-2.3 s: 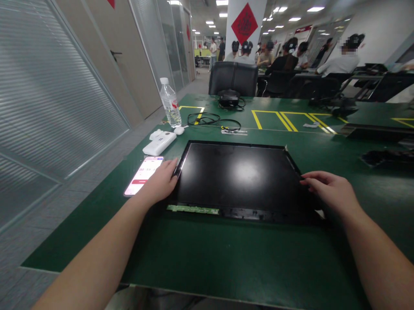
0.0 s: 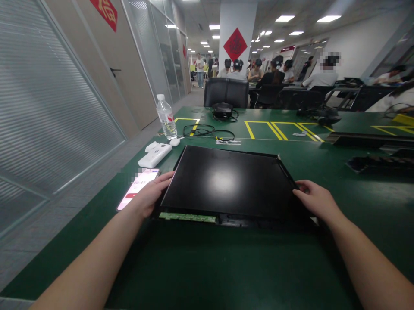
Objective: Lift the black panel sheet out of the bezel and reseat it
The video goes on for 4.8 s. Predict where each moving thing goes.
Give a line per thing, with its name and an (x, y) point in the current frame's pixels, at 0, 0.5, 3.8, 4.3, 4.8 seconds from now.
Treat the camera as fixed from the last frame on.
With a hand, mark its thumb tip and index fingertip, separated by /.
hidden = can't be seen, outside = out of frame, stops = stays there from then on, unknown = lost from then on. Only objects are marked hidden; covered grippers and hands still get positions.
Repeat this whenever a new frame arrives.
black panel sheet: (232, 181) (231, 181) hidden hidden (331, 168)
left hand: (180, 180)/(181, 172) (182, 176)/(183, 171) (188, 195)/(187, 183) stops

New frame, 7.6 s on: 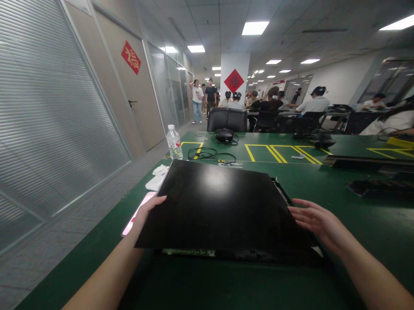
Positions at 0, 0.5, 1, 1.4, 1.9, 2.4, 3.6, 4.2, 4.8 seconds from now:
black panel sheet: (221, 206) (219, 204) (221, 204) (222, 203) (225, 204) (228, 206) (232, 206) stops
right hand: (297, 209)/(293, 201) (298, 207)/(294, 201) (300, 208)/(296, 201) (298, 208)/(297, 203) (297, 209)/(296, 204) (297, 209)/(296, 205) (296, 209)/(298, 210) (294, 212)/(295, 214) (294, 213)/(293, 216)

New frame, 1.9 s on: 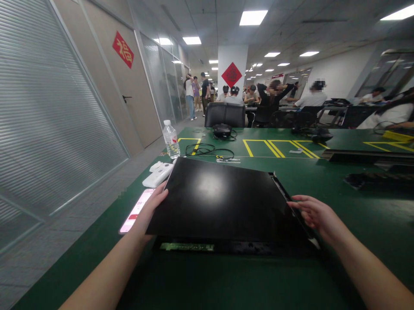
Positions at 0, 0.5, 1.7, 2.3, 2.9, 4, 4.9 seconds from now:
black panel sheet: (223, 200) (226, 202) (230, 201) stops
left hand: (171, 186)/(174, 178) (177, 189)/(179, 179) (182, 194)/(178, 189) (180, 188)/(180, 187) (176, 190)/(181, 188) stops
right hand: (295, 203)/(293, 198) (294, 203)/(293, 199) (293, 203)/(296, 204) (292, 206)/(293, 207) (291, 207)/(290, 210) stops

